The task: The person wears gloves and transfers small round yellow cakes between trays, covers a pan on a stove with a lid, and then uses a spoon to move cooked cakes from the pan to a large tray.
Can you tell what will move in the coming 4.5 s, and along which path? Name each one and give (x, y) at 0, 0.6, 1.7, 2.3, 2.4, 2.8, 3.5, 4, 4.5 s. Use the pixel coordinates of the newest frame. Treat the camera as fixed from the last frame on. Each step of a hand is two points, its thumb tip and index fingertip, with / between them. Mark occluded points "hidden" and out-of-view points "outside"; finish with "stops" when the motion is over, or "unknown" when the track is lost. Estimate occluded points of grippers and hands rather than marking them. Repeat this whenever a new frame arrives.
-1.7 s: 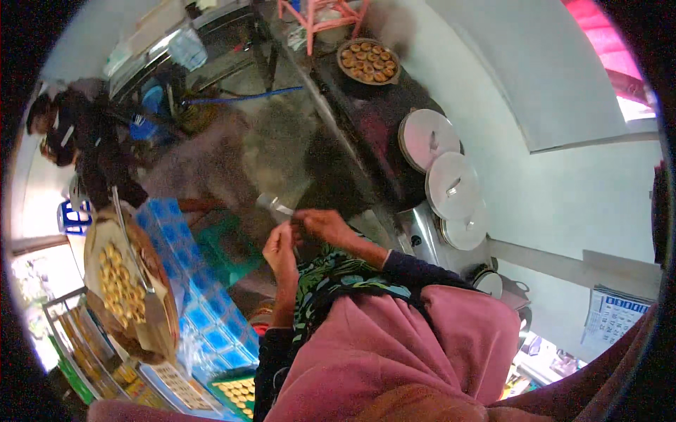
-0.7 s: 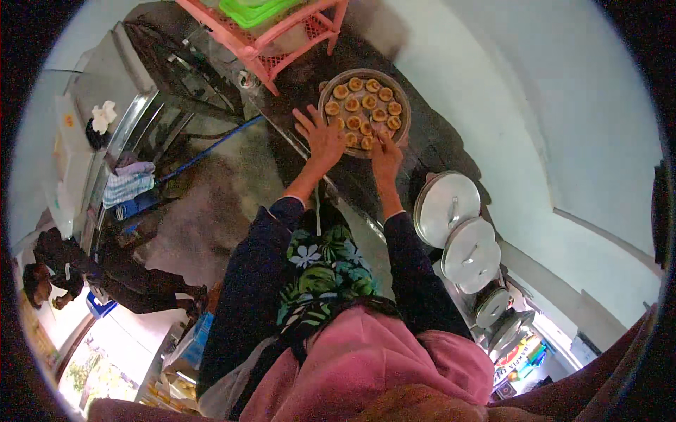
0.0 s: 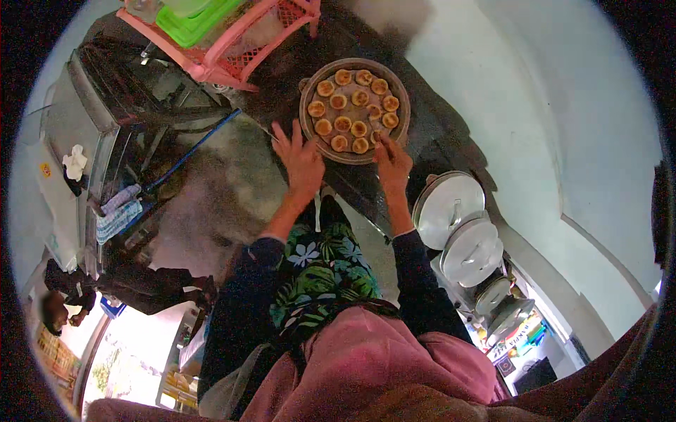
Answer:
small wooden-handled spatula: (377, 129) (380, 122) (372, 152) (361, 147) (359, 146) (349, 150) (343, 143) (342, 147) (332, 138)
left hand: (315, 151)/(316, 141) (315, 268)/(305, 251) (305, 258)/(303, 246) stops
right hand: (377, 145)/(380, 137) (384, 137)/(385, 130) (379, 172)/(380, 163) (363, 163)/(367, 154) (359, 163)/(363, 153) (350, 165)/(354, 155) (349, 162)/(352, 152) (348, 162)/(352, 150) (340, 151)/(341, 140)

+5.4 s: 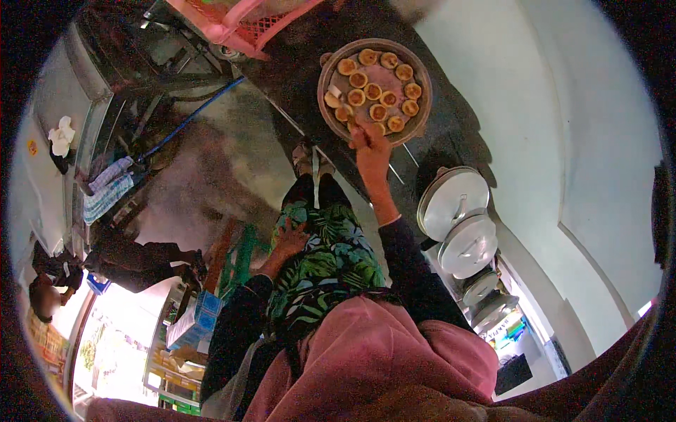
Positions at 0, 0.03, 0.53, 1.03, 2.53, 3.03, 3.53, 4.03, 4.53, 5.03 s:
small wooden-handled spatula: (350, 113) (350, 112) (358, 122) (369, 100) (407, 91) (411, 86) (429, 106) (432, 114) (429, 116) (416, 117)
small round cake: (346, 66) (346, 66) (346, 66) (334, 79) (357, 64) stops
small round cake: (389, 60) (389, 60) (389, 60) (389, 60) (407, 71) (412, 73) (420, 82) stops
small round cake: (404, 72) (404, 72) (404, 72) (404, 72) (404, 72) (404, 72) (404, 72) (404, 72) (404, 72) (415, 89)
small round cake: (332, 100) (332, 101) (340, 92) (344, 80) stops
left hand: (309, 238)/(305, 224) (308, 238)/(304, 225) (311, 239)/(306, 225) (308, 237)/(304, 222) (307, 221)/(304, 207) (384, 77)/(381, 71) (376, 86)/(370, 79) (398, 85)/(392, 85) (389, 91)/(380, 91) (393, 94)/(385, 93)
right hand: (357, 132)/(358, 122) (357, 132)/(358, 121) (362, 132)/(364, 123) (373, 114)/(373, 106) (407, 103)/(409, 97) (412, 95)/(417, 90) (427, 117)/(429, 111) (432, 128)/(432, 123) (429, 131)/(431, 126) (425, 138)/(428, 130)

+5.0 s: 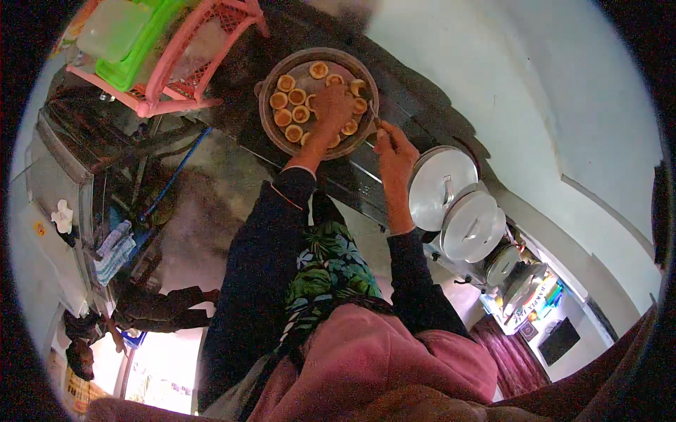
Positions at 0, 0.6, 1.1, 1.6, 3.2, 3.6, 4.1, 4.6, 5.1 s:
small wooden-handled spatula: (374, 115) (386, 139) (376, 150) (361, 160) (393, 166) (383, 174) (296, 234) (300, 373) (360, 386)
left hand: (353, 98)/(346, 99) (358, 118)/(351, 121) (349, 136)/(342, 138) (337, 146)/(330, 144) (314, 159)/(312, 154) (331, 229)/(329, 223) (306, 245)/(304, 238) (304, 371)/(301, 365) (361, 386)/(364, 383)
right hand: (387, 134)/(389, 124) (390, 159)/(391, 152) (382, 172)/(383, 164) (367, 178)/(368, 170) (381, 182)/(380, 175) (373, 193)/(368, 192) (320, 247)/(315, 239) (294, 364)/(290, 362) (231, 374)/(227, 377)

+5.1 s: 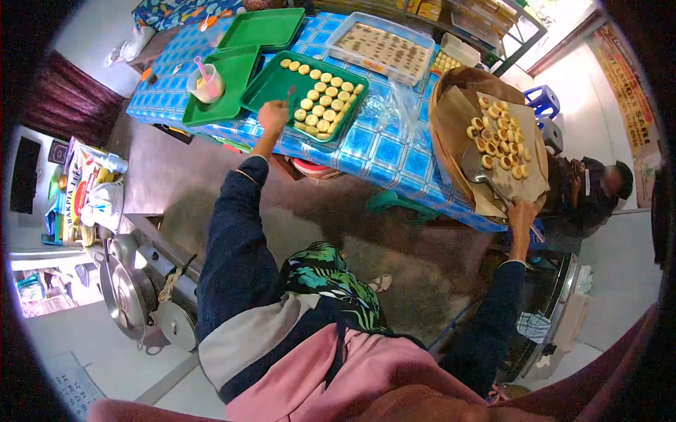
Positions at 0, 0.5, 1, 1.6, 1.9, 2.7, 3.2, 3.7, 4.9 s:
long steel spatula: (492, 188) (528, 219) (392, 418) outside outside (379, 407) (385, 413) (396, 421) outside
paper-lined round woven tray: (490, 142) (490, 142) (490, 142) (490, 142) (490, 142) (490, 142) (490, 142) (494, 137) (502, 152)
left hand: (286, 105)/(281, 106) (349, 131)/(346, 119) (399, 280)/(402, 273) (425, 335)/(427, 327) (431, 340)/(433, 333) (439, 332)/(438, 324) (479, 224)/(455, 214) (455, 143)/(445, 132) (429, 145)/(430, 156)
right hand: (509, 204)/(513, 196) (528, 239)/(532, 238) (383, 420)/(381, 419) outside outside (374, 410)/(378, 409) (397, 409)/(397, 408) outside outside

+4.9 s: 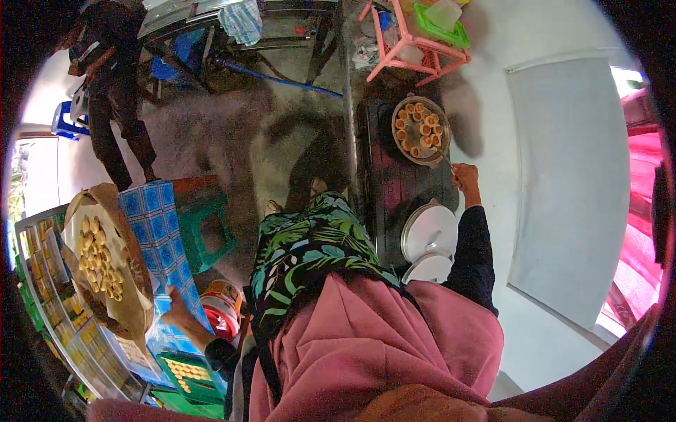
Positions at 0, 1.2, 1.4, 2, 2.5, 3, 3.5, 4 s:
long steel spatula: (448, 162) (95, 247) (92, 262) (84, 218) (446, 154) (443, 150) (435, 150) (447, 146)
left hand: (156, 303)/(162, 289) (129, 296)/(121, 267) (136, 322)/(128, 300) (147, 248)/(156, 233) (241, 169)/(257, 166) (263, 150)/(280, 149) (272, 136)/(286, 136) (269, 146)/(283, 145)
right hand: (457, 166)/(455, 166) (87, 227)/(92, 223) (85, 246)/(89, 248) (99, 203)/(95, 199) (451, 157)/(452, 157) (442, 148)/(446, 149) (429, 154)/(431, 155) (454, 157)/(454, 151)

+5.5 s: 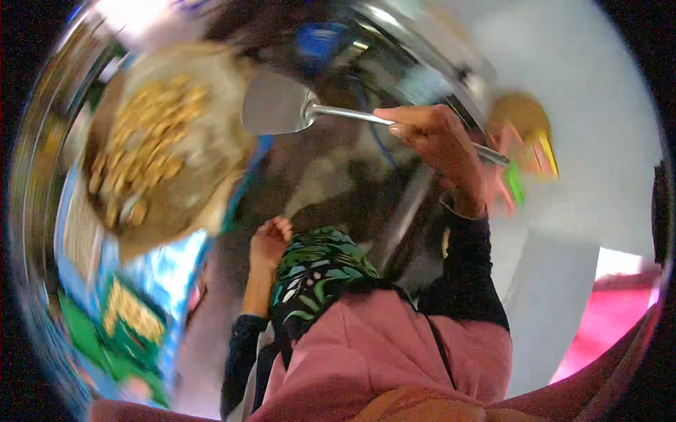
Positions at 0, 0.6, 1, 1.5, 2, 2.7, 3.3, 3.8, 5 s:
long steel spatula: (354, 115) (465, 271) (456, 256) (450, 255) (439, 251) (490, 243) (288, 141) (273, 112) (453, 259)
left hand: (270, 221)/(280, 220) (375, 210)/(379, 214) (389, 208)/(392, 212) (383, 207)/(385, 211) (379, 207)/(381, 211) (370, 205)/(376, 208) (284, 214)/(293, 213) (265, 215)/(273, 215) (389, 206)/(390, 210)
right hand: (400, 131)/(391, 118) (472, 275)/(470, 277) (453, 260)/(454, 258) (449, 264)/(452, 262) (440, 258)/(439, 257) (494, 255)/(494, 249) (331, 138)/(316, 131) (331, 102)/(306, 99) (459, 270)/(457, 268)

